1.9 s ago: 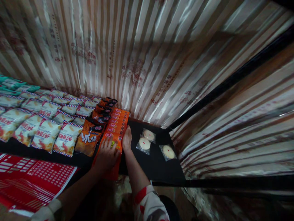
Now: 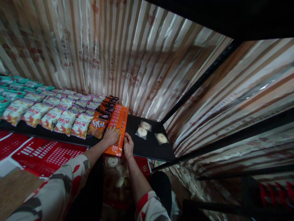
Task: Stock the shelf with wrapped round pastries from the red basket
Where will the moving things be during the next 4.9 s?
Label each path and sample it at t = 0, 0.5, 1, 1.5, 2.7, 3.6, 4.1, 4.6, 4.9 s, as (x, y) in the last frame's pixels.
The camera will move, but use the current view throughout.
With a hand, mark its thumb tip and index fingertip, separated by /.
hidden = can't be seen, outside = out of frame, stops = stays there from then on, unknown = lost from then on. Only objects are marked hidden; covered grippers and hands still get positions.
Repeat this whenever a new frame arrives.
right hand: (126, 138)/(125, 133) (123, 133)/(123, 128) stops

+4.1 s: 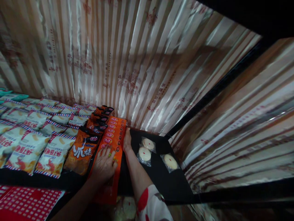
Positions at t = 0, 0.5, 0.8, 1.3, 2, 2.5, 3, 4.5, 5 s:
left hand: (114, 160)/(115, 153) (114, 160)/(115, 153) (114, 160)/(115, 154) (116, 162)/(116, 156) (117, 164)/(117, 156) (123, 136)/(122, 130) (126, 132)/(124, 126) stops

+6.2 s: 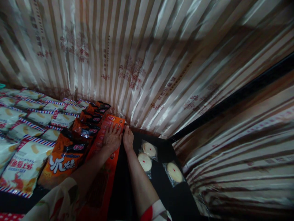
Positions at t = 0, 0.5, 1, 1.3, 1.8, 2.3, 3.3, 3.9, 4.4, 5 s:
left hand: (122, 134)/(121, 127) (122, 135)/(121, 127) (121, 134)/(122, 127) (122, 133)/(121, 126) (118, 132)/(119, 130) (116, 136)/(119, 132) (113, 151)/(113, 141) (110, 160)/(109, 147) (99, 182)/(102, 166) (96, 190)/(100, 171)
right hand: (128, 126)/(123, 126) (128, 126)/(124, 125) (128, 127)/(125, 125) (129, 129)/(125, 126) (128, 130)/(120, 129) (127, 133)/(120, 131) (131, 148)/(126, 141) (127, 155)/(123, 146) (105, 181)/(111, 164) (101, 193)/(106, 174)

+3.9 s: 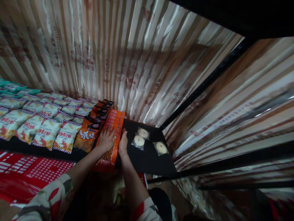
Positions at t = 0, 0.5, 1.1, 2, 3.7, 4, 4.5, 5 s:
left hand: (115, 137)/(115, 129) (110, 147)/(111, 140) (109, 150)/(110, 141) (114, 178)/(118, 177) (121, 190)/(124, 186) (122, 189)/(124, 185) (125, 186)/(125, 179) (128, 178)/(127, 173)
right hand: (127, 132)/(124, 129) (113, 147)/(117, 139) (111, 152)/(113, 144) (125, 166)/(123, 158) (129, 181)/(128, 179) (130, 179)/(129, 179) (139, 177)/(136, 176) (140, 176)/(138, 180)

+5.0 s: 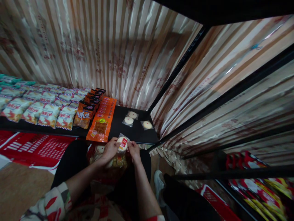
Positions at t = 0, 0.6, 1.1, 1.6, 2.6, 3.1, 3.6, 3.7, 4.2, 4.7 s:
wrapped round pastry with red label: (122, 144) (123, 138) (123, 136) (124, 138) (123, 123) (123, 113) (123, 109) (123, 108) (122, 105) (122, 105)
left hand: (119, 143)/(119, 141) (121, 138)/(119, 137) (120, 138)/(120, 136) (121, 138)/(124, 135) (119, 120)/(119, 116) (120, 114)/(121, 111) (121, 113)/(122, 110) (121, 112)/(122, 109) stops
right hand: (128, 141)/(127, 144) (127, 140)/(127, 143) (124, 141)/(123, 143) (126, 141)/(132, 137) (126, 123)/(126, 124) (126, 113)/(126, 115) (126, 109)/(126, 110) (126, 109)/(126, 109) (125, 107)/(125, 107) (125, 106)/(125, 106)

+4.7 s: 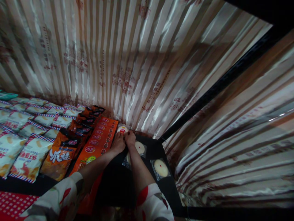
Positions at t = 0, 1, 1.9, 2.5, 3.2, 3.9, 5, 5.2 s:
wrapped round pastry with red label: (140, 148) (140, 148) (140, 148) (136, 153) (132, 164) (120, 176) (116, 181) (116, 180)
left hand: (122, 140)/(123, 134) (121, 139)/(122, 133) (122, 143)/(124, 138) (135, 171)/(135, 159) (134, 186)/(132, 170) (118, 186)/(120, 170) (112, 179)/(115, 176) (111, 181)/(114, 180)
right hand: (127, 132)/(126, 132) (126, 133)/(127, 130) (128, 135)/(128, 131) (135, 155)/(137, 149) (132, 164)/(134, 156) (118, 176)/(124, 162) (122, 170)/(123, 178) (123, 175)/(123, 176)

